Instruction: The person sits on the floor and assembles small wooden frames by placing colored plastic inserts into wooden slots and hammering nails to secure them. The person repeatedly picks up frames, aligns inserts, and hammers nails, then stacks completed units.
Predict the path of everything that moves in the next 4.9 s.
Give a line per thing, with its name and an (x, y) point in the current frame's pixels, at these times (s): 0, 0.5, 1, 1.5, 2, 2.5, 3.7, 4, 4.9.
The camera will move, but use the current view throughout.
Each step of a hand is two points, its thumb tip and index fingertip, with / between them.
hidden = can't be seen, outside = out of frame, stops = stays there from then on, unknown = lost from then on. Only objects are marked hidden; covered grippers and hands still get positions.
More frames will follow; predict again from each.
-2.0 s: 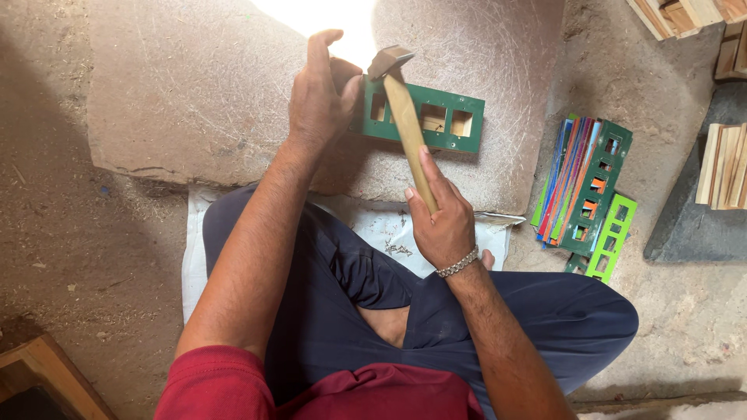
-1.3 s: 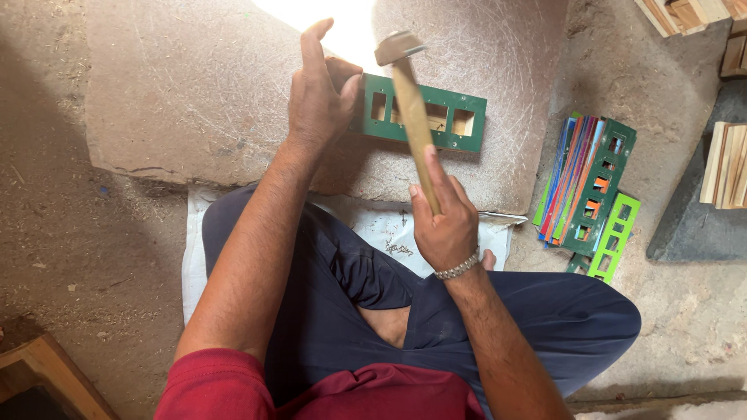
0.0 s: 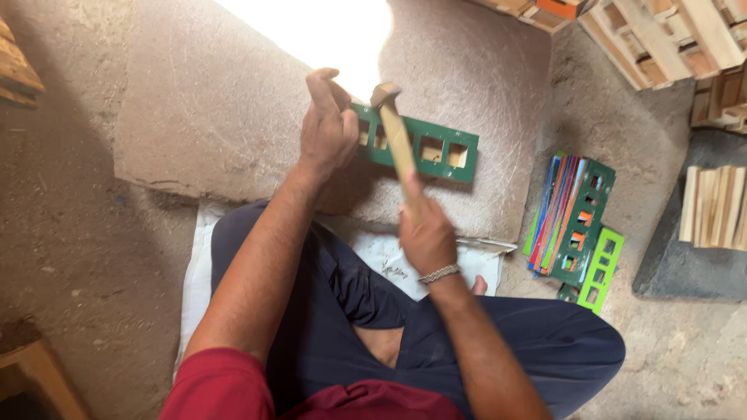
wooden-handled hammer: (400, 148) (407, 162) (486, 232) (476, 225) (480, 226) (487, 211) (477, 203) (488, 216) (475, 213)
wooden frame with dark green slotted plate: (403, 140) (406, 145) (420, 143) (393, 158) (417, 159) (411, 168) (408, 144) stops
left hand: (339, 115)/(330, 72) (341, 114)/(331, 75) (371, 157)/(391, 113) (371, 193)/(391, 136) (405, 180)/(390, 135) (403, 185)/(396, 151) (403, 170)/(406, 104) (417, 189)/(428, 166) (412, 211)/(419, 202)
right hand: (404, 211)/(415, 169) (407, 226)/(425, 190) (465, 252)/(494, 229) (460, 242)/(485, 221) (460, 246)/(487, 223) (479, 279)/(505, 242) (461, 256)/(487, 222) (468, 245)/(496, 216) (456, 242)/(481, 213)

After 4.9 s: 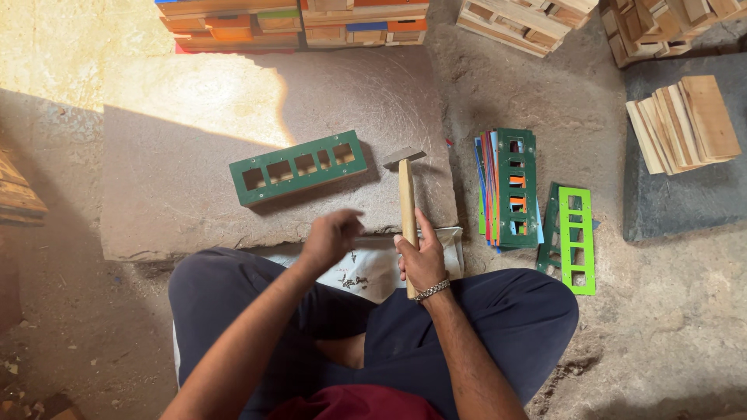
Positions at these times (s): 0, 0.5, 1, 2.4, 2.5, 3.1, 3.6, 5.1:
wooden-handled hammer: (407, 210) (409, 213) (407, 204) (376, 175) (374, 162) (388, 169) (384, 181) (373, 173)
left hand: (356, 226)/(361, 216) (332, 139)/(335, 137) (341, 143)/(342, 142) (337, 145)/(314, 112) (335, 147)/(313, 113) (340, 147)/(323, 108) (341, 147)/(321, 108) (340, 146)/(314, 108)
right hand: (395, 240)/(417, 209) (396, 242)/(417, 213) (395, 248)/(417, 214) (379, 218)/(389, 180) (381, 206)/(394, 165) (383, 223)/(402, 184) (384, 229)/(396, 192) (377, 222)/(385, 183)

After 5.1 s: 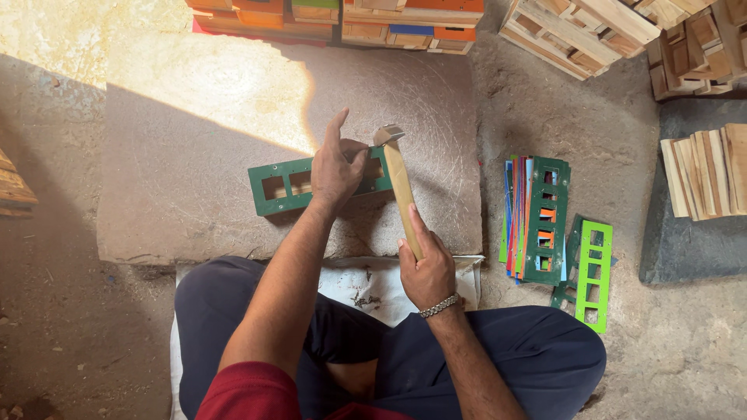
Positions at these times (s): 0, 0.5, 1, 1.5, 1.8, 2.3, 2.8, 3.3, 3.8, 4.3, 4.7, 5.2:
wooden-handled hammer: (402, 190) (396, 188) (634, 107) (449, 167) (423, 164) (422, 227) (452, 243) (451, 244) (451, 245) (451, 247) (453, 247) (457, 251)
wooden frame with dark green slotted plate: (322, 181) (323, 180) (326, 178) (328, 179) (327, 178) (328, 176) (344, 173) (360, 178) stops
left hand: (366, 154)/(343, 110) (364, 153)/(340, 110) (349, 150)/(334, 108) (350, 151)/(339, 113) (351, 152)/(339, 113) (354, 146)/(344, 110) (295, 213)/(284, 144) (353, 292)/(358, 280) (350, 283)/(351, 282) (355, 289)/(355, 285) (332, 210)/(333, 204) (311, 158)/(315, 159)
right hand: (400, 243)/(414, 203) (403, 245)/(412, 205) (486, 207)/(558, 180) (420, 223)/(444, 195) (413, 225)/(432, 193) (416, 270)/(433, 233) (432, 268)/(457, 239) (437, 267)/(457, 241) (436, 269)/(456, 242) (437, 271)/(458, 245) (437, 273)/(459, 245) (440, 278)/(463, 250)

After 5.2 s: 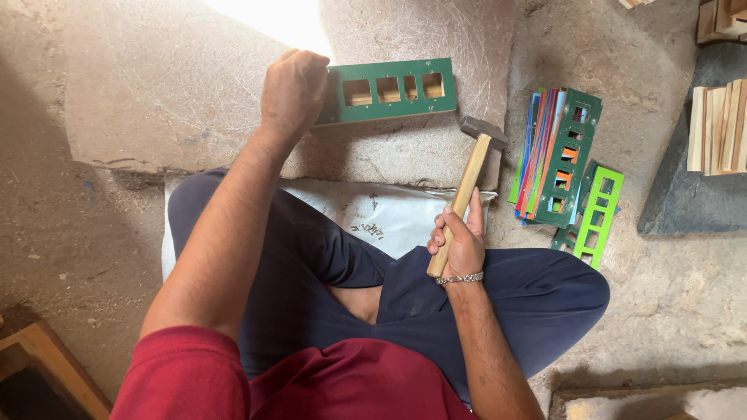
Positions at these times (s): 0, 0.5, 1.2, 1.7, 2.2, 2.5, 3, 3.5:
wooden-handled hammer: (468, 184) (434, 171) (384, 125) (377, 114) (384, 124) (621, 139) (476, 63) (407, 98)
left hand: (318, 64)/(322, 67) (336, 77)/(336, 85) (336, 73)/(333, 56) (337, 74)/(316, 37) (327, 77)/(303, 35) (310, 73)/(300, 49) stops
right hand: (448, 211)/(473, 184) (417, 224)/(446, 183) (385, 189)/(400, 146) (382, 179)/(395, 135) (383, 181)/(402, 134) (533, 153)/(661, 139) (413, 166)/(452, 135) (384, 166)/(406, 126)

